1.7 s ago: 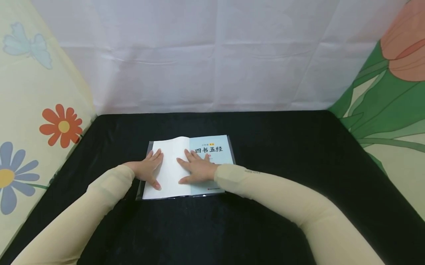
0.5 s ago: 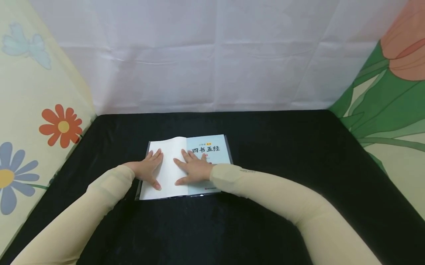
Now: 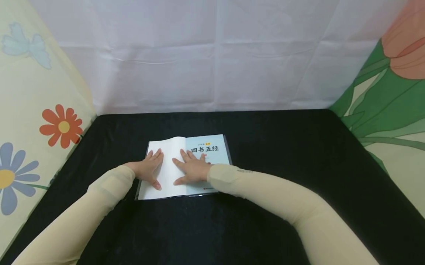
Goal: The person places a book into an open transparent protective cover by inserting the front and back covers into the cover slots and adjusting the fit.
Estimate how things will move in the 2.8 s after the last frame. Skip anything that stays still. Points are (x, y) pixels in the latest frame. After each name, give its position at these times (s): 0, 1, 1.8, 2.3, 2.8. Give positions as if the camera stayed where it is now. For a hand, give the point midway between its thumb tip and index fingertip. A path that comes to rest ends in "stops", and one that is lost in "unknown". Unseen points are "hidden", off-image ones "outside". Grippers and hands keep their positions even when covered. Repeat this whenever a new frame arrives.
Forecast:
right hand: (181, 171) (208, 143) (226, 142) (229, 142) (227, 138)

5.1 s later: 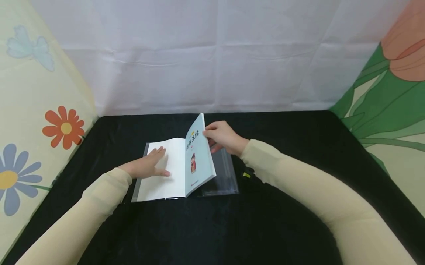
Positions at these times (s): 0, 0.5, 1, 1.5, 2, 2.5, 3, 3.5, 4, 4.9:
left hand: (176, 161) (192, 150) (200, 142) (203, 142) (198, 143) (189, 145) (177, 147) (172, 149) (168, 151) (160, 157)
right hand: (211, 131) (204, 131) (199, 132) (195, 134) (199, 134) (209, 137) (219, 146) (222, 148) (223, 150) (225, 157)

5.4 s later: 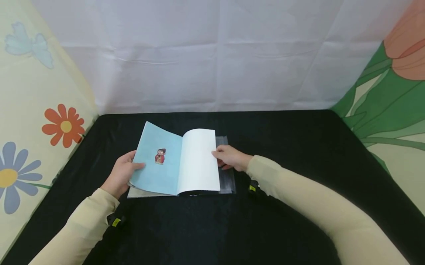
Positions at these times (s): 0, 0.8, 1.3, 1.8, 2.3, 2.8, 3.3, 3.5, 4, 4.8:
transparent plastic book cover: (226, 175) (226, 175) (226, 175) (226, 175) (226, 175) (216, 166) (212, 165) (212, 165) hidden hidden
left hand: (153, 156) (146, 159) (171, 158) (203, 156) (217, 158) (211, 160) unknown
right hand: (221, 156) (219, 156) (217, 156) (216, 156) (215, 155) (220, 162) stops

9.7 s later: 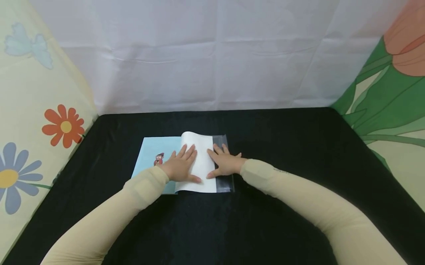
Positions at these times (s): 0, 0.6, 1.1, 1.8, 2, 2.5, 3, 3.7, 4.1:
transparent plastic book cover: (214, 163) hidden hidden (216, 164) (216, 164) (215, 162) (214, 158) (212, 156) (211, 154)
left hand: (207, 166) (211, 168) (212, 168) (212, 166) (211, 166) (208, 164) (205, 160) (196, 152) (196, 152)

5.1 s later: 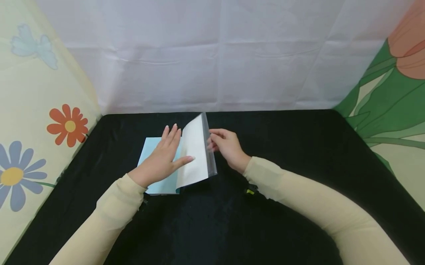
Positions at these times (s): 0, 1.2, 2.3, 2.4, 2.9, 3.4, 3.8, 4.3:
blue paperback book: (178, 160) (165, 162) (160, 161) (160, 161) (158, 163) stops
transparent plastic book cover: (200, 151) (174, 156) (160, 161) (160, 161) (158, 163) stops
left hand: (194, 145) (189, 145) (182, 153) (181, 154) (173, 159) (180, 165) (186, 165) (187, 164)
right hand: (218, 133) (186, 155) (174, 178) (174, 180) (184, 176) (195, 168) (201, 166) (206, 164)

